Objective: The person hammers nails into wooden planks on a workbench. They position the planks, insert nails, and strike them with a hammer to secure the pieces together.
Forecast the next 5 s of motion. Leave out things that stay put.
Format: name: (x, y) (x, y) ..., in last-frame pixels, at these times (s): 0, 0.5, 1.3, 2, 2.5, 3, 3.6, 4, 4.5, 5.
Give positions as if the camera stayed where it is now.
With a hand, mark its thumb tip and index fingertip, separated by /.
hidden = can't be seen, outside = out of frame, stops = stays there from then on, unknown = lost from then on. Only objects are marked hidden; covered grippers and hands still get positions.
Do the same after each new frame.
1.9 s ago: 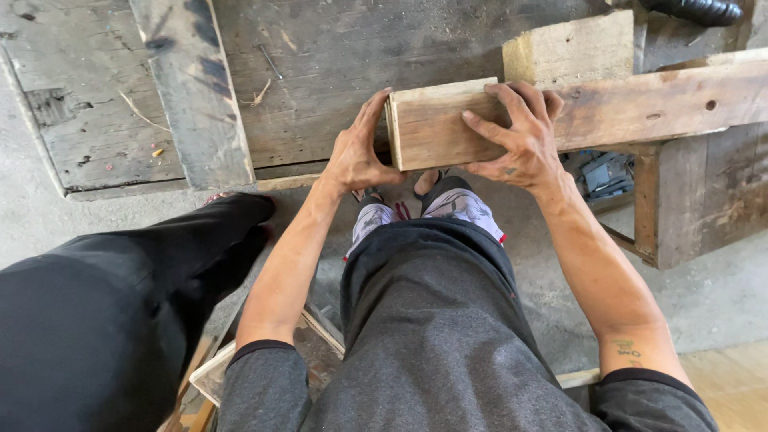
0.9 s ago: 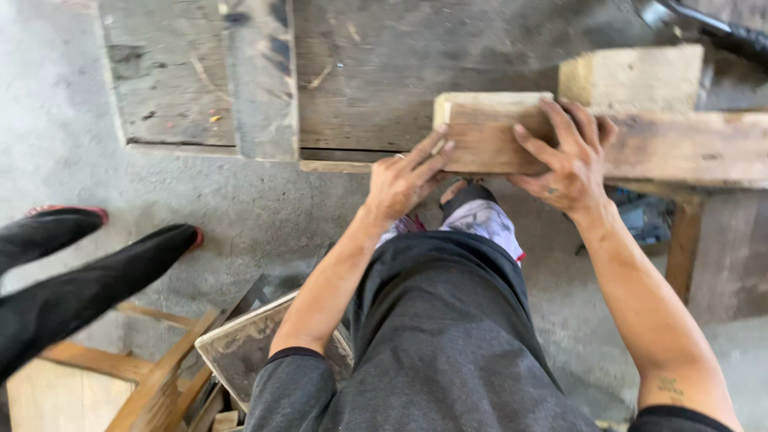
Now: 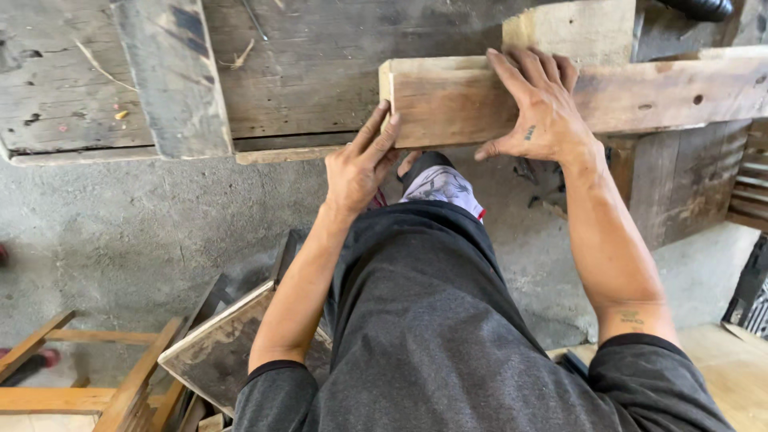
long wooden plank: (596, 98) (596, 99) (582, 99) (573, 98) (573, 97) (579, 97) (566, 93) stops
claw hammer with black grip: (690, 6) (690, 6) (690, 6) (690, 6) (690, 6) (690, 6) (690, 6) (690, 6) (698, 22) outside
pale wooden block: (432, 65) (432, 66) (420, 65) (397, 69) (398, 71) (419, 62) (431, 52) stops
steel nail: hidden hidden hidden hidden hidden hidden hidden hidden (378, 171) (395, 165)
left hand: (399, 152)/(398, 115) (402, 159)/(370, 112) (401, 144)/(388, 113) (406, 148)/(382, 118) (407, 148)/(396, 126) (337, 204)/(327, 185) (293, 175)/(284, 165) (376, 144)/(367, 140) (364, 181)/(354, 178) (375, 168)/(358, 166)
right hand: (482, 158)/(496, 52) (461, 107)/(469, 49) (437, 92)/(443, 56) (445, 83)/(448, 49) (448, 82)/(454, 48) (435, 90)/(444, 57) (463, 79)/(470, 36) outside outside (639, 20)/outside

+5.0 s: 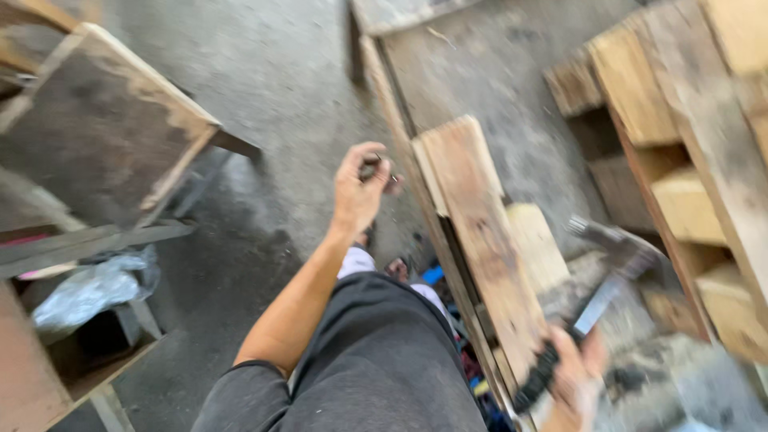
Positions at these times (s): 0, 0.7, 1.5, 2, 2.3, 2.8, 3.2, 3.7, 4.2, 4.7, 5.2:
claw hammer with black grip: (584, 322) (556, 345) (554, 333) (568, 293) (535, 280) (526, 277) (522, 288) (520, 284) (585, 302) (599, 283) (530, 286)
steel nail: (394, 180) (492, 189) (492, 186) (492, 195) stops
left hand: (387, 163)/(384, 148) (481, 189)/(481, 180) (488, 180)/(488, 172) (488, 188)/(488, 179) (488, 190)/(489, 184) (486, 193)/(489, 188) (486, 195)/(496, 182) (469, 152)/(458, 128) (463, 152)/(454, 128) (463, 152)/(455, 128) (467, 152)/(443, 117)
right hand: (557, 332)/(566, 318) (523, 358)/(529, 344) (536, 339)/(534, 320) (536, 304)/(577, 274) (518, 288)/(550, 254) (511, 291)/(542, 262) (519, 294)/(548, 267) (513, 306)/(543, 280) (546, 350)/(581, 334) (554, 322)/(574, 310) (527, 321)/(575, 304)

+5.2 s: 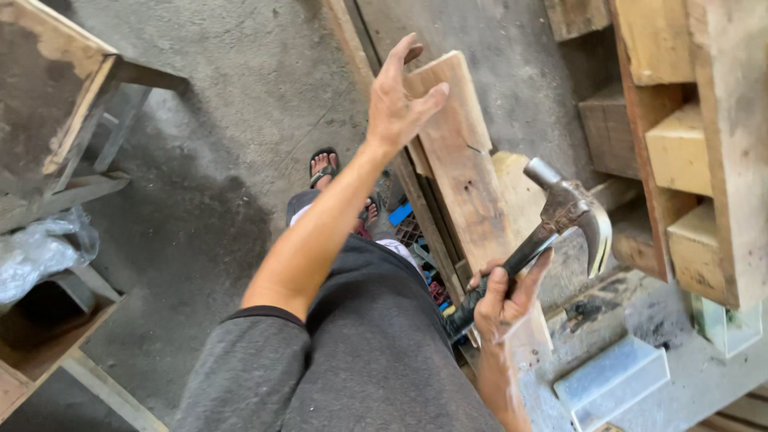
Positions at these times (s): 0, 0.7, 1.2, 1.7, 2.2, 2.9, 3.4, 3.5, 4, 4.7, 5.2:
long wooden plank: (480, 216) (488, 225) (485, 225) (484, 231) (483, 232) (470, 222) (476, 230) (476, 234) (477, 242) (475, 248) (473, 251)
claw hammer with black grip: (518, 260) (517, 280) (516, 296) (513, 288) (508, 291) (488, 274) (429, 306) (421, 308) (384, 318) (362, 283) (360, 274)
pale wooden block: (478, 102) (449, 78) (449, 77) (486, 147) (483, 142) (476, 138) (470, 125) (471, 130) (469, 137) (461, 126) (463, 140)
left hand: (441, 86)/(411, 39) (435, 120)/(419, 89) (432, 128)/(422, 80) (408, 141)/(491, 114) (400, 141)/(481, 116) (382, 122)/(469, 104) (384, 145)/(460, 69) (387, 148)/(462, 73) (382, 151)/(456, 102) (368, 133)/(455, 72) (378, 153)/(461, 116)
right hand: (502, 273)/(550, 255) (499, 295)/(534, 277) (501, 307)/(536, 293) (498, 298)/(535, 278) (499, 297)/(536, 276) (491, 271)/(523, 252) (426, 307)/(471, 303) (413, 310)/(458, 306) (378, 318)/(425, 319) (349, 281)/(398, 288) (344, 272)/(394, 281)

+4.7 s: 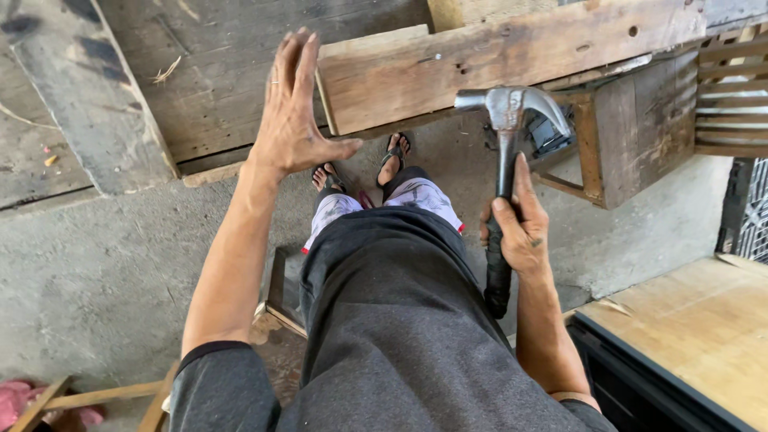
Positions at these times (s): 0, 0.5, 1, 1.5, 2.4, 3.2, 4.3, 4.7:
long wooden plank: (516, 54) (518, 54) (525, 50) (520, 49) (518, 46) (527, 43) (519, 43) (522, 35)
claw hammer with black grip: (504, 192) (495, 193) (629, 238) (617, 207) (686, 269) (467, 128) (615, 132) (474, 140)
pale wooden block: (374, 41) (388, 37) (389, 37) (389, 33) (392, 32) (394, 31) (392, 27) (389, 24)
left hand: (360, 148)/(314, 36) (378, 136)/(359, 30) (377, 137)/(360, 31) (377, 133)/(361, 26) (382, 132)/(364, 22) (385, 115)/(371, 8) (382, 128)/(362, 18) (381, 119)/(363, 8)
right hand: (497, 204)/(523, 157) (487, 206)/(516, 161) (537, 209)/(541, 188) (529, 186)/(591, 166) (640, 244)/(638, 217) (458, 148)/(490, 106) (569, 170)/(586, 141) (466, 155)/(491, 106)

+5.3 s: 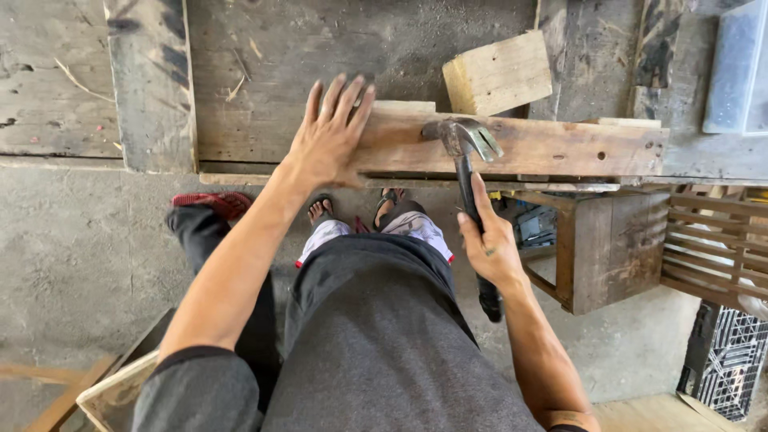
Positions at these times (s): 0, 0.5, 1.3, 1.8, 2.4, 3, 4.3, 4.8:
long wooden plank: (514, 146) (521, 146) (528, 136) (532, 138) (526, 146) (536, 146) (528, 154) (513, 163)
claw hammer with black grip: (472, 210) (467, 202) (496, 202) (497, 202) (499, 207) (509, 208) (512, 187) (488, 129)
left hand: (361, 186)/(374, 87) (362, 181)/(367, 96) (360, 181)/(345, 87) (358, 176)/(350, 87) (362, 181)/(351, 99) (363, 181)/(355, 99) (366, 187)/(352, 96) (360, 185)/(352, 104)
right hand: (465, 220)/(484, 177) (462, 211)/(480, 169) (484, 210)/(515, 171) (485, 209)/(517, 169) (488, 215)/(519, 174) (499, 215)/(526, 172) (496, 200)/(514, 158) (485, 132)/(476, 84)

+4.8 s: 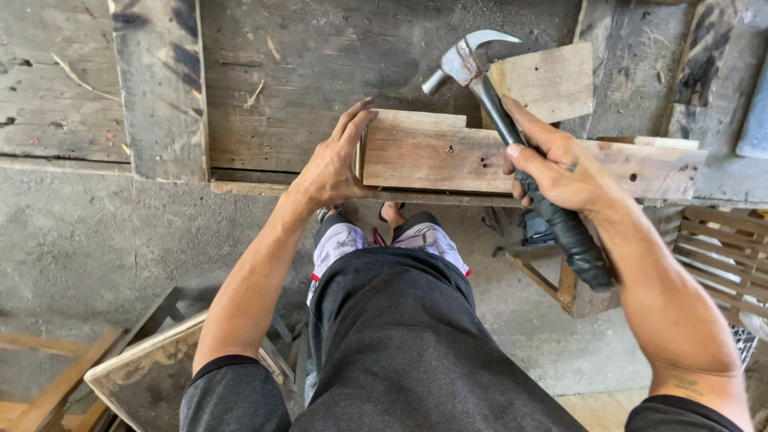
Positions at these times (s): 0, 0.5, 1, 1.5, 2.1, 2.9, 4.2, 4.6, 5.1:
long wooden plank: (528, 163) (533, 164) (543, 162) (536, 162) (490, 143) stops
claw hammer with black grip: (518, 150) (561, 134) (561, 154) (535, 248) (502, 240) (546, 301) (624, 178) (579, 200) (562, 210)
steel nail: hidden hidden hidden hidden hidden hidden hidden (352, 149) (389, 111)
left hand: (376, 194)/(374, 110) (382, 200)/(376, 113) (378, 199)/(370, 100) (370, 199)/(371, 109) (382, 184)/(383, 133) (738, 106)/(735, 109) (390, 193)/(386, 184) (337, 152)/(324, 138) (389, 116)/(380, 109)
right hand: (515, 154)/(509, 100) (548, 127)/(533, 84) (557, 160)/(562, 104) (522, 259)/(556, 218) (496, 253)/(522, 213) (535, 306)/(550, 299) (609, 201)/(615, 159) (567, 216)/(569, 175) (549, 228)/(554, 181)

